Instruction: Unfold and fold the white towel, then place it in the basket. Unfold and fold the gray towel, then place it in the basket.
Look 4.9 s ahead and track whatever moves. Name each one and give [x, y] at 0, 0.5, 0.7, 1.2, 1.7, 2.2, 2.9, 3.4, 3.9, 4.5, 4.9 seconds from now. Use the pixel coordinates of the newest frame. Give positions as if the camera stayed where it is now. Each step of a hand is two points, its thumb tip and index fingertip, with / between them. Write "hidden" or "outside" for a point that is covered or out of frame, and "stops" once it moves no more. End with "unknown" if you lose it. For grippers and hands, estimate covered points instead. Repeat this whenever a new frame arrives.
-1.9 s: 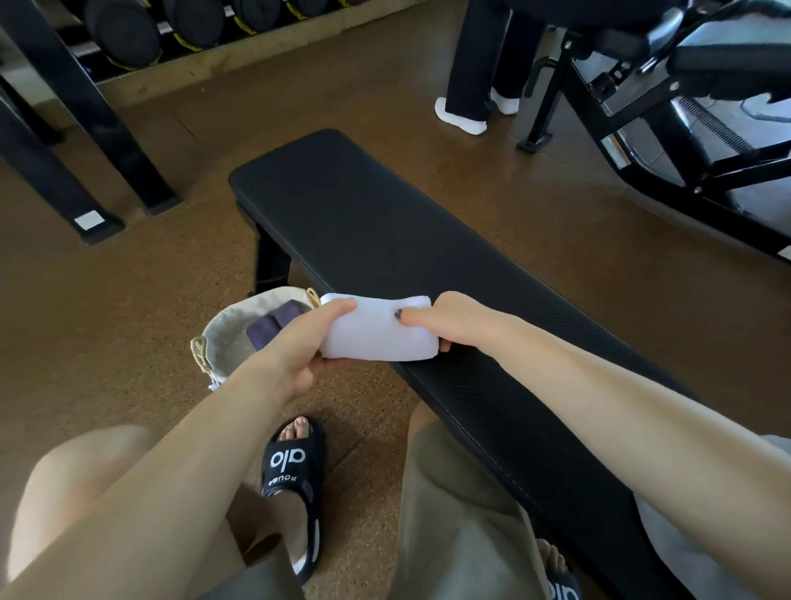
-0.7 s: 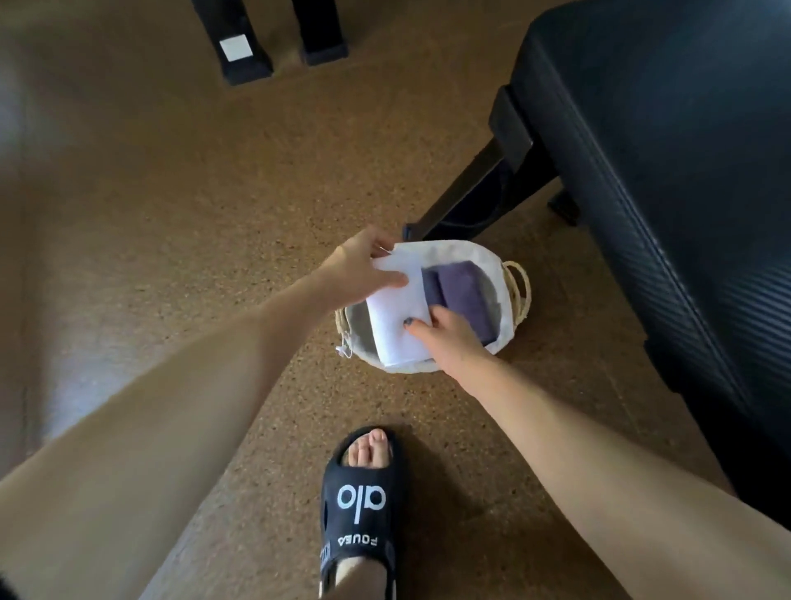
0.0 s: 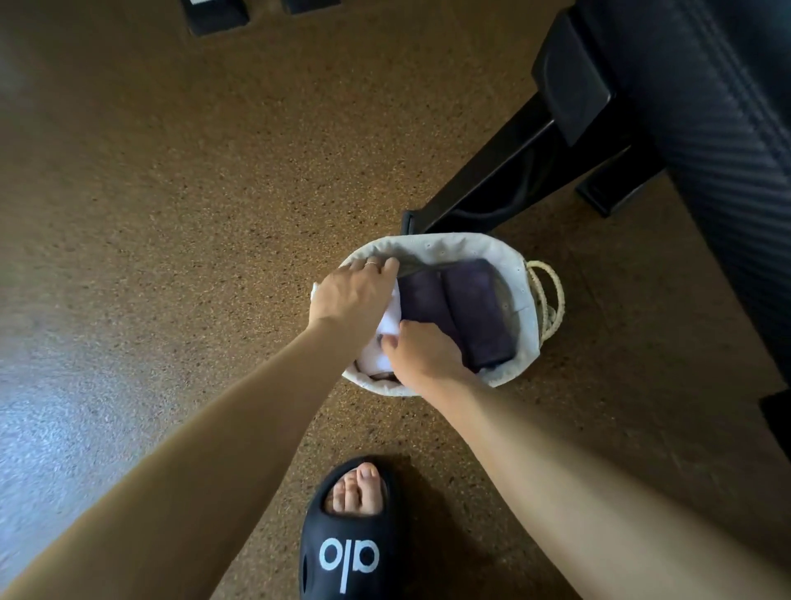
folded white towel: [381, 328] [387, 318] [380, 309] [387, 332] [409, 372] [438, 424] stops
left hand: [371, 291]/[379, 260] [389, 331]/[390, 290] [400, 354]/[393, 292] [433, 357]/[434, 313] unknown
right hand: [389, 328]/[402, 342] [392, 340]/[401, 334] [397, 354]/[401, 328] [450, 348]/[447, 323] unknown

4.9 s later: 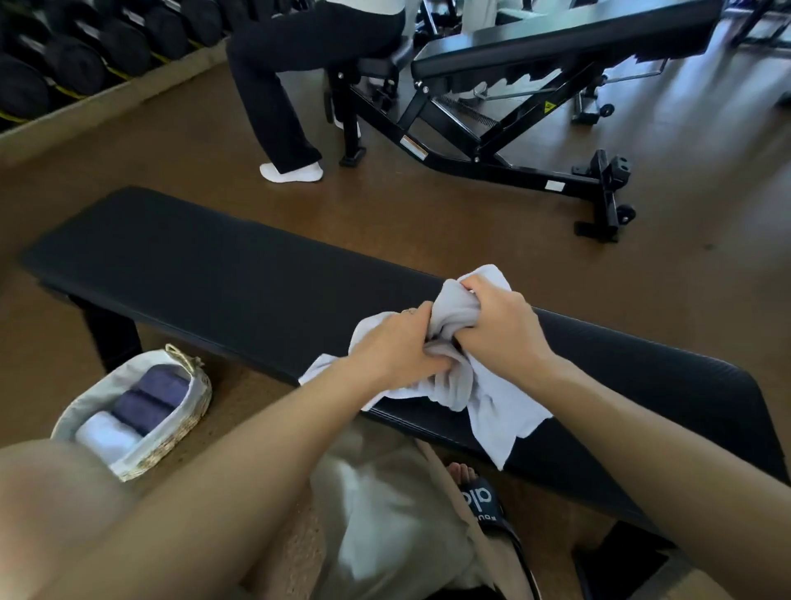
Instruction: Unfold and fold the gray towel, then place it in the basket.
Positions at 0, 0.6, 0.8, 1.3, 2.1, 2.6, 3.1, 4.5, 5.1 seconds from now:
gray towel: [439, 353] [388, 321] [382, 339] [348, 288] [297, 283] [307, 257] [261, 141] [270, 273] [265, 284]
crumpled white towel: [501, 390] [531, 368] stops
left hand: [450, 355]/[434, 324] [365, 309]/[370, 301] [371, 310]/[393, 292] [284, 257]/[289, 248] [211, 250]/[217, 249] [181, 235]/[170, 206] [117, 130]/[111, 110] [287, 346]/[290, 317] [307, 365]/[301, 363]
right hand: [463, 323]/[454, 293] [544, 325]/[532, 275] [389, 340]/[381, 261] [420, 292]/[428, 251] [362, 256]/[351, 246] [398, 212]/[387, 218] [392, 174]/[377, 174] [344, 354]/[331, 346] [395, 356]/[382, 355]

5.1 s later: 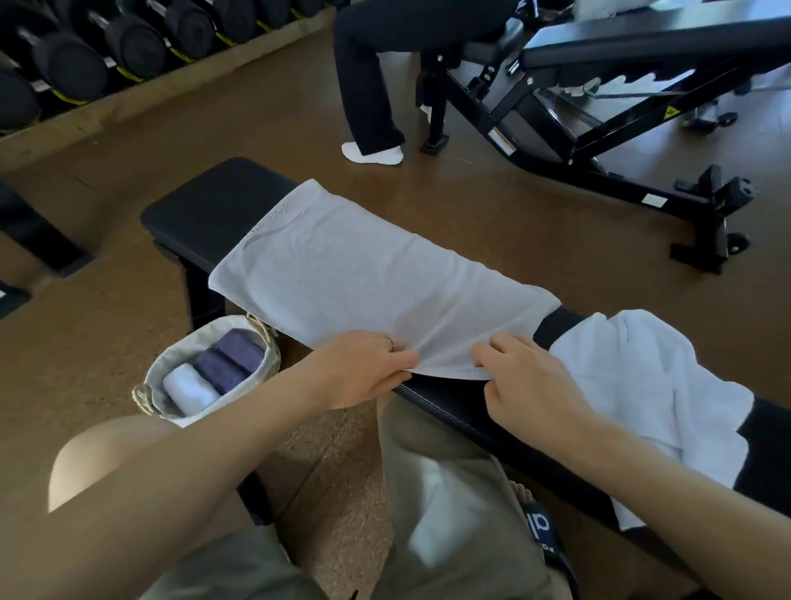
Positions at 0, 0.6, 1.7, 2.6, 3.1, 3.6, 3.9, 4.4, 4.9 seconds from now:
gray towel: [377, 282] [388, 315] [377, 287] [344, 272] [350, 284] [356, 287] [355, 279] [364, 285] [369, 289]
left hand: [407, 371]/[399, 365] [265, 281]/[246, 269] [201, 263]/[200, 244] [175, 270]/[167, 250] [199, 271]/[190, 259] [355, 287]/[344, 252] [447, 390]/[436, 339] [451, 424]/[457, 419] [449, 433]/[448, 432]
right hand: [503, 379]/[489, 375] [412, 292]/[405, 290] [312, 182]/[294, 180] [287, 165]/[283, 162] [278, 176]/[289, 177] [406, 241]/[406, 227] [484, 265]/[492, 287] [505, 275]/[512, 261] [531, 283]/[525, 268]

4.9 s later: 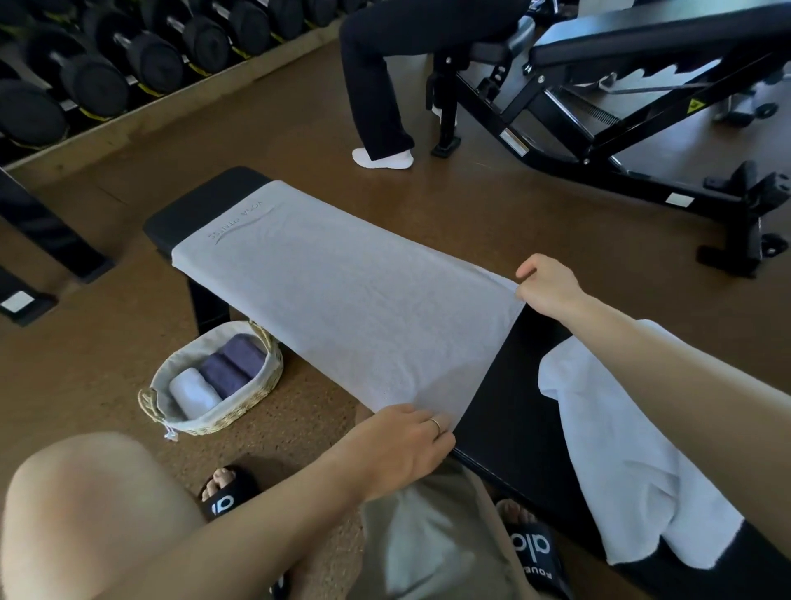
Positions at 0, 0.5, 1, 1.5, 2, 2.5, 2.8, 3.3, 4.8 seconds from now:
gray towel: [355, 297] [345, 296] [340, 291] [345, 293] [352, 297] [350, 302] [345, 295] [321, 273] [285, 255]
left hand: [430, 448]/[427, 447] [457, 446]/[465, 374] [439, 429]/[447, 355] [434, 458]/[468, 388] [447, 442]/[451, 414] [436, 442]/[425, 435] [408, 397]/[395, 396] [269, 287]/[253, 296] [225, 264]/[231, 278]
right hand: [526, 290]/[520, 274] [493, 290]/[501, 288] [472, 285]/[482, 274] [457, 275]/[473, 264] [483, 273]/[505, 289] [509, 282]/[514, 268] [509, 256]/[503, 252] [403, 171]/[398, 167] [312, 184]/[332, 209]

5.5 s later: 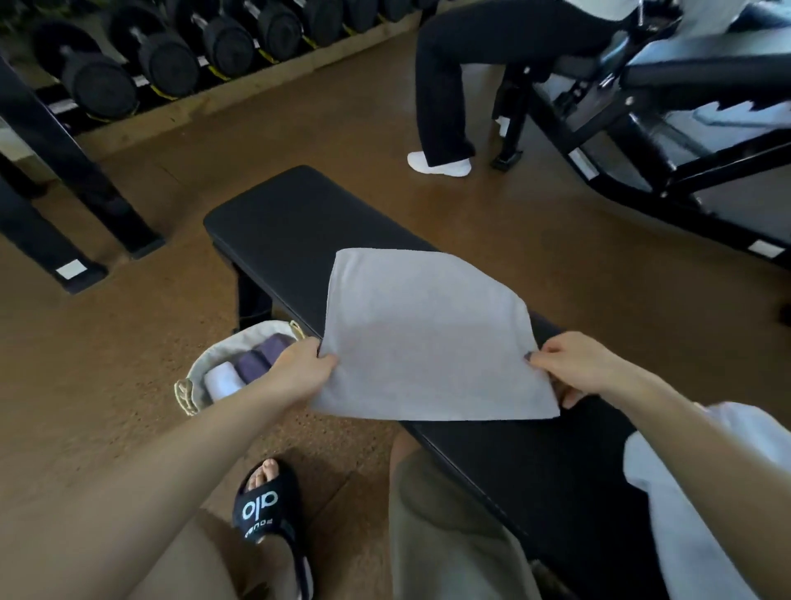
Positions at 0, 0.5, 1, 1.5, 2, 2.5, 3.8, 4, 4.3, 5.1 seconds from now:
gray towel: [429, 336] [451, 383] [452, 382] [449, 383] [447, 383] [446, 381] [445, 378] [446, 379] [445, 374] [451, 347]
left hand: [331, 349]/[326, 363] [340, 339]/[329, 334] [382, 278]/[370, 257] [388, 264]/[392, 265] [380, 262]/[383, 265] [379, 264]/[383, 266] [379, 259]/[386, 261] [382, 258]/[383, 261] [388, 244]/[386, 251] [513, 365]/[524, 330]
right hand: [529, 356]/[539, 377] [548, 407]/[562, 432] [560, 328]/[571, 315] [565, 322]/[561, 316] [560, 316]/[553, 312] [557, 314]/[557, 310] [559, 311]/[564, 313] [557, 312]/[567, 309] [569, 312]/[565, 303] [583, 315]/[579, 318]

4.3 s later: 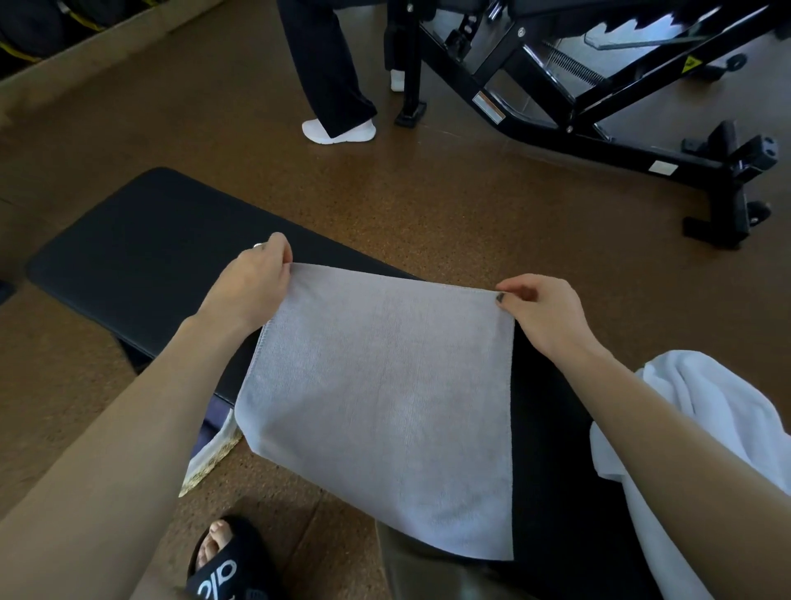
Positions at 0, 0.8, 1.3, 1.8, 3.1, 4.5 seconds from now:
gray towel: [386, 396] [385, 366] [400, 377] [410, 380] [347, 347] [340, 345]
left hand: [283, 257]/[283, 265] [456, 378]/[461, 330] [477, 561]/[510, 480] [465, 534]/[466, 531] [213, 391]/[220, 416] [229, 370]/[228, 378]
right hand: [504, 293]/[498, 283] [519, 291]/[515, 295] [547, 305]/[538, 300] [551, 310]/[545, 304] [368, 230]/[374, 241] [342, 348]/[323, 328]

